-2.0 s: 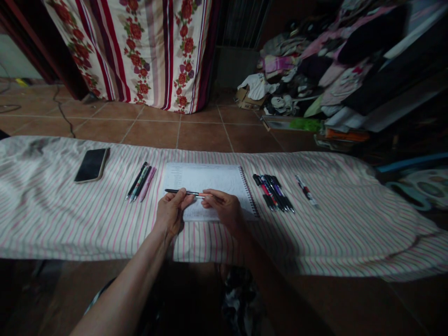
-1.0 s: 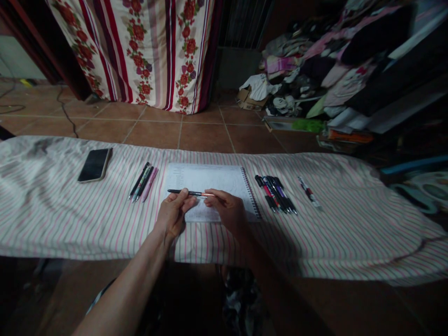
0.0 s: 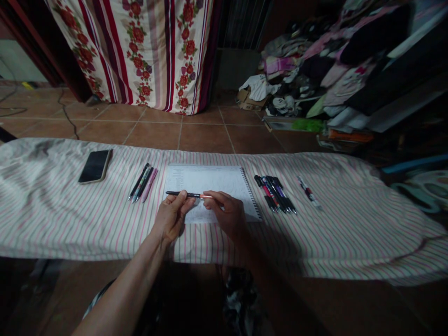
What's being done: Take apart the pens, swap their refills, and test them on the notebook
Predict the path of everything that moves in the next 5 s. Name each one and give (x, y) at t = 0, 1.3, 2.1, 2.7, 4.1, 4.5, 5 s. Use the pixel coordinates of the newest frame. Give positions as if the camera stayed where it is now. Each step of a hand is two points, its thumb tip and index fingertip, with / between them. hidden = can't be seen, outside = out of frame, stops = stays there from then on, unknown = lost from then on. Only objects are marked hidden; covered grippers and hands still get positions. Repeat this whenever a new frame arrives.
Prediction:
right hand: (208, 199)/(201, 195) (210, 195)/(209, 213) (204, 198)/(202, 200) (209, 193)/(204, 203) (208, 192)/(204, 199) (204, 198)/(203, 191) (208, 196)/(204, 207)

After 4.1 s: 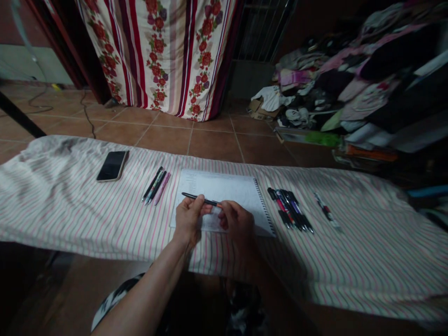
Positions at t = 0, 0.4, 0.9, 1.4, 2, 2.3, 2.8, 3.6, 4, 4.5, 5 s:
black pen with a copper-coloured end: (201, 200) (199, 200) (203, 201) (203, 198) (207, 200) (209, 200) (205, 199) (220, 209) (222, 210) (224, 212) (220, 209)
left hand: (206, 194)/(200, 201) (204, 193)/(199, 202) (208, 195)/(205, 201) (209, 195)/(205, 200) (211, 199)/(209, 201) (213, 200)/(211, 199) (204, 196)/(203, 197) (219, 214)/(220, 215) (223, 214)/(223, 224) (231, 217)/(228, 227) (223, 214)/(223, 211)
right hand: (222, 202)/(216, 208) (217, 208)/(216, 199) (221, 206)/(216, 216) (217, 207)/(215, 211) (216, 207)/(211, 205) (220, 206)/(216, 201) (221, 204)/(221, 201) (234, 203)/(230, 200) (234, 204)/(227, 197) (237, 202)/(230, 198) (237, 196)/(229, 195)

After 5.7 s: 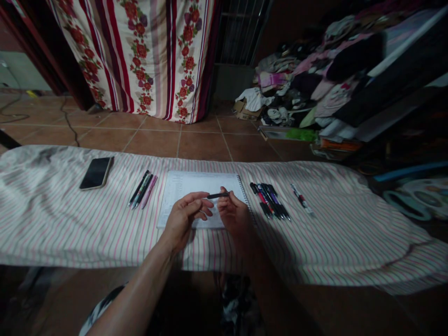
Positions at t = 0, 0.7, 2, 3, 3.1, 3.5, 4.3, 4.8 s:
black pen with a copper-coloured end: (214, 196) (206, 194) (204, 196) (198, 202) (200, 204) stops
left hand: (205, 201)/(208, 197) (205, 201)/(205, 194) (197, 197)/(198, 195) (198, 208)/(200, 202) (198, 209)/(200, 206) (201, 209)/(203, 217) (196, 208)/(198, 211) (195, 210)/(196, 213)
right hand: (228, 192)/(226, 189) (220, 193)/(218, 189) (221, 189)/(221, 189) (211, 196)/(208, 196) (212, 197)/(208, 197) (214, 198)/(209, 196) (214, 198)/(207, 192) (211, 201)/(208, 192)

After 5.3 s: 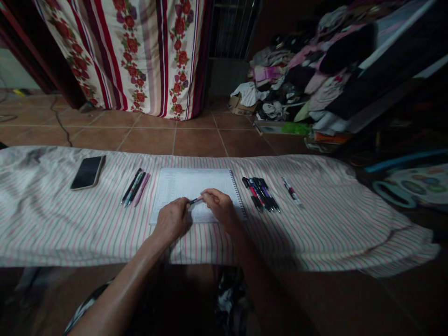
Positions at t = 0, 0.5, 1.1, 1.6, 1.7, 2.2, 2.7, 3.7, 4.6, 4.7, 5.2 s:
right hand: (204, 195)/(201, 197) (203, 195)/(202, 199) (205, 195)/(203, 196) (205, 194)/(204, 194) (206, 197)/(203, 193) (206, 195)/(205, 195) (209, 195)/(204, 192) (212, 192)/(209, 186) (206, 195)/(204, 190) stops

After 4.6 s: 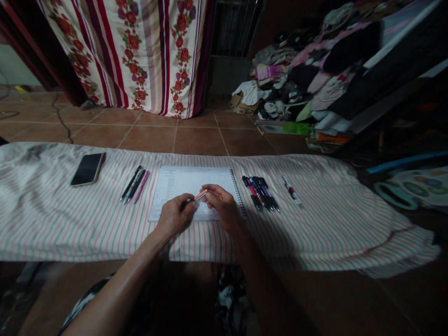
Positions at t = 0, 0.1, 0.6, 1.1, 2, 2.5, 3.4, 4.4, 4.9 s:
black pen with a copper-coloured end: (190, 201) (191, 201) (189, 202) (188, 203) (189, 201) (181, 200) (187, 205) (188, 207) (190, 208)
left hand: (194, 204)/(195, 199) (192, 203)/(195, 201) (193, 203)/(197, 202) (192, 202)/(194, 204) (194, 202)/(197, 196) (182, 186)/(187, 183) (197, 194)/(198, 200) (199, 191)/(197, 195) (200, 191)/(191, 186)
right hand: (206, 193)/(203, 189) (206, 193)/(203, 188) (205, 190)/(205, 188) (220, 185)/(217, 182) (199, 195)/(198, 197) (201, 190)/(196, 185) (203, 191)/(190, 187) stops

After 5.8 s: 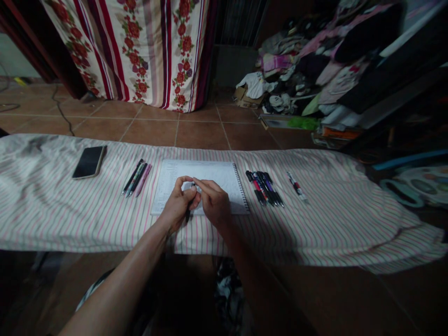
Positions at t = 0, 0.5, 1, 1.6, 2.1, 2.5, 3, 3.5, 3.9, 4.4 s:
left hand: (200, 187)/(193, 182) (200, 187)/(193, 183) (198, 188)/(192, 181) (206, 199)/(200, 196) (196, 203)/(201, 201) (193, 204)/(201, 200) (197, 202)/(202, 199) stops
right hand: (204, 190)/(191, 179) (205, 192)/(192, 180) (205, 190)/(192, 180) (205, 190)/(202, 189) (204, 197)/(204, 201) (203, 198)/(206, 206) (202, 196)/(206, 206) (203, 194)/(203, 197) (204, 195)/(202, 195) (203, 198)/(203, 204)

